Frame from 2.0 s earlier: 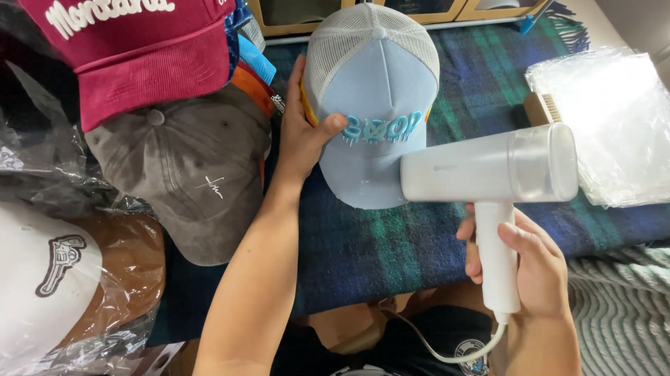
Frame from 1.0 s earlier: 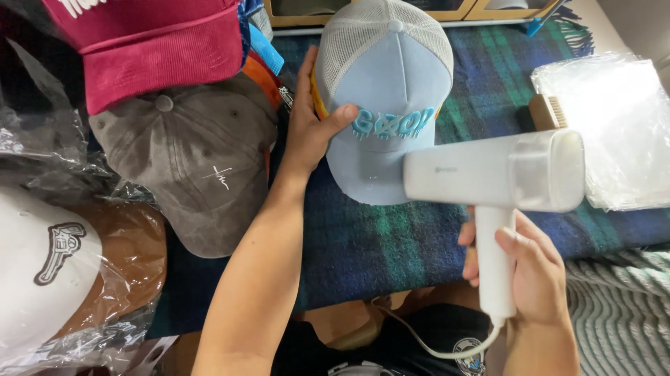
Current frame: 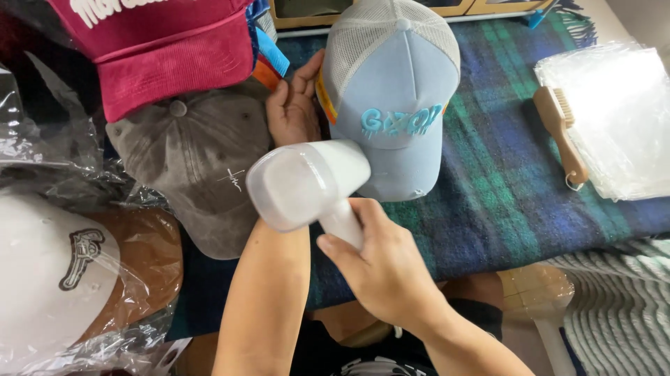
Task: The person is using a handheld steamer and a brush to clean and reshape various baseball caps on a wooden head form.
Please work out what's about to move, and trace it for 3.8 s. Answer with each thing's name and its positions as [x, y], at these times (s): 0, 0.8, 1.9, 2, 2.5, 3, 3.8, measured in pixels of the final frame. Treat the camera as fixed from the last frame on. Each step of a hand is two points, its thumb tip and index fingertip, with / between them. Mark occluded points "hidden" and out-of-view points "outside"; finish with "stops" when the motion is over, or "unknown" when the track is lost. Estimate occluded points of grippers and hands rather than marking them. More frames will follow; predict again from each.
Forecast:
white handheld steamer: [316, 190] [449, 217] [493, 204] [501, 198] [502, 169] [536, 61] [497, 172]
left hand: [280, 85]/[321, 54] [283, 85]/[320, 54] [319, 89]/[321, 59] [323, 92]/[321, 59] [325, 94]/[322, 61] [330, 94]/[319, 58] [322, 90]/[316, 56]
right hand: [327, 242]/[343, 217] [448, 260]/[440, 260] [500, 245]/[470, 228] [500, 247]/[475, 221] [485, 207]/[470, 188] [519, 133]/[495, 108] [467, 228]/[448, 203]

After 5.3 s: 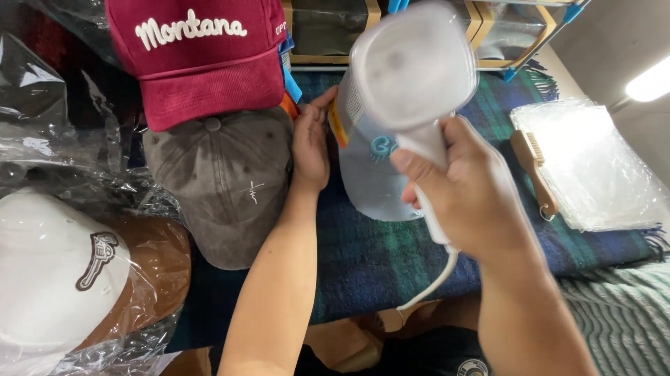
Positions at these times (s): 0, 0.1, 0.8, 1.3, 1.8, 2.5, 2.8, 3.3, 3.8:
white handheld steamer: [415, 89] [440, 67] [541, 55] [512, 122] [504, 24] [499, 24] [488, 88] [525, 50] [445, 1]
left hand: [307, 109]/[334, 91] [309, 109]/[335, 88] [329, 112]/[343, 91] [355, 120]/[339, 84] [359, 119]/[344, 84] [360, 117]/[345, 83] [358, 115]/[344, 83] [317, 109]/[342, 83] [304, 107]/[342, 84]
right hand: [398, 155]/[407, 144] [425, 126]/[424, 124] [565, 74]/[520, 94] [532, 139]/[492, 143] [534, 37]/[503, 61] [522, 29]/[488, 58] [510, 99]/[473, 114] [552, 63]/[514, 66] outside/[467, 31]

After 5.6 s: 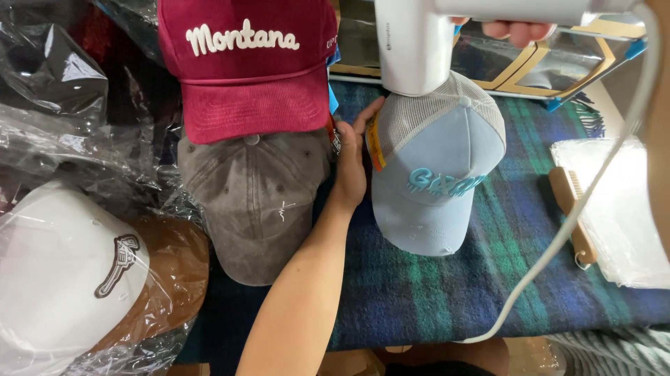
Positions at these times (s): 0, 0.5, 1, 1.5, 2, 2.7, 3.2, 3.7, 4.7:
white handheld steamer: [429, 26] [468, 28] [515, 31] [559, 119] [540, 177] [554, 176] [555, 203] [544, 229] [529, 246]
left hand: [335, 125]/[380, 98] [340, 124]/[381, 100] [344, 124]/[383, 98] [349, 127]/[385, 101] [345, 128]/[386, 99] [338, 125]/[387, 97] stops

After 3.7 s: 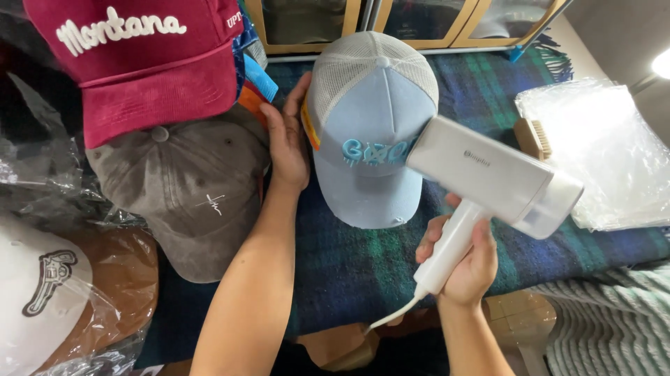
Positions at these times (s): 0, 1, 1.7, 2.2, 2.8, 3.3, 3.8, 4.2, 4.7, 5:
white handheld steamer: [486, 182] [466, 201] [448, 211] [375, 223] [300, 230] [293, 220] [288, 224] [411, 237] [416, 239] [471, 201]
right hand: [484, 222]/[448, 198] [450, 240]/[434, 212] [416, 254]/[439, 204] [348, 268]/[369, 254] [325, 274]/[328, 252] [313, 281]/[314, 248] [312, 285]/[321, 252] [424, 297]/[424, 271] [432, 291]/[424, 268] [489, 255]/[473, 232]

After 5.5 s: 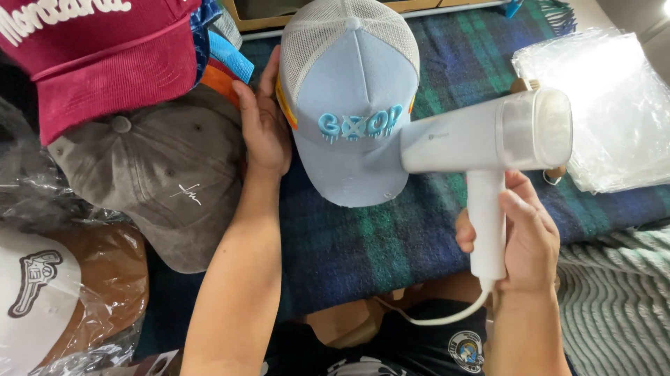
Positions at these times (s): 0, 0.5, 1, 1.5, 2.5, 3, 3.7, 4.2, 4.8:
white handheld steamer: [486, 144] [487, 148] [488, 144] [478, 172] [462, 184] [275, 205] [335, 246] [482, 170] [323, 232]
right hand: [505, 197]/[494, 183] [507, 202]/[492, 186] [505, 196]/[495, 186] [501, 221]/[486, 205] [480, 237]/[466, 212] [304, 263]/[314, 229] [374, 296]/[380, 262] [509, 227]/[488, 209] [362, 281]/[366, 245]

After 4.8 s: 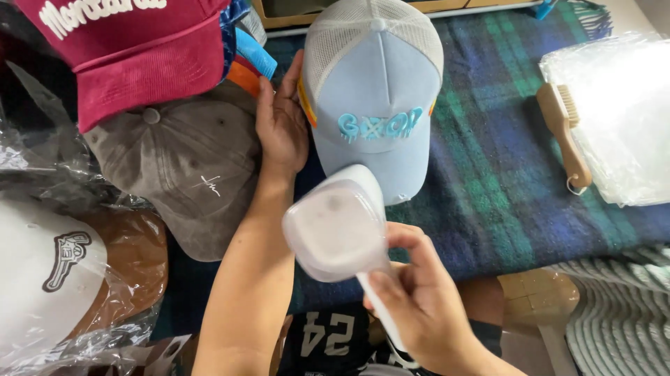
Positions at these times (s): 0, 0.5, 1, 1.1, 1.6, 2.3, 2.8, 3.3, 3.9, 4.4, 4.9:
white handheld steamer: [339, 228] [444, 217] [435, 227] [462, 207] [458, 216] [485, 192] [472, 201] [394, 227] [358, 228] [506, 178] [504, 181]
left hand: [264, 82]/[302, 55] [267, 84]/[306, 55] [271, 84]/[309, 56] [272, 83]/[310, 55] [321, 113]/[307, 55] [337, 104]/[308, 54] [343, 106]/[308, 54] [315, 99]/[311, 53] [275, 88]/[312, 54] [280, 86]/[315, 51] [280, 85]/[313, 51]
right hand: [375, 278]/[381, 243] [458, 267]/[449, 248] [464, 275]/[448, 250] [485, 259]/[470, 234] [482, 266]/[469, 246] [510, 242]/[490, 219] [498, 254]/[480, 231] [407, 271]/[411, 258] [391, 273]/[391, 238] [530, 229]/[508, 201] [531, 226]/[502, 202]

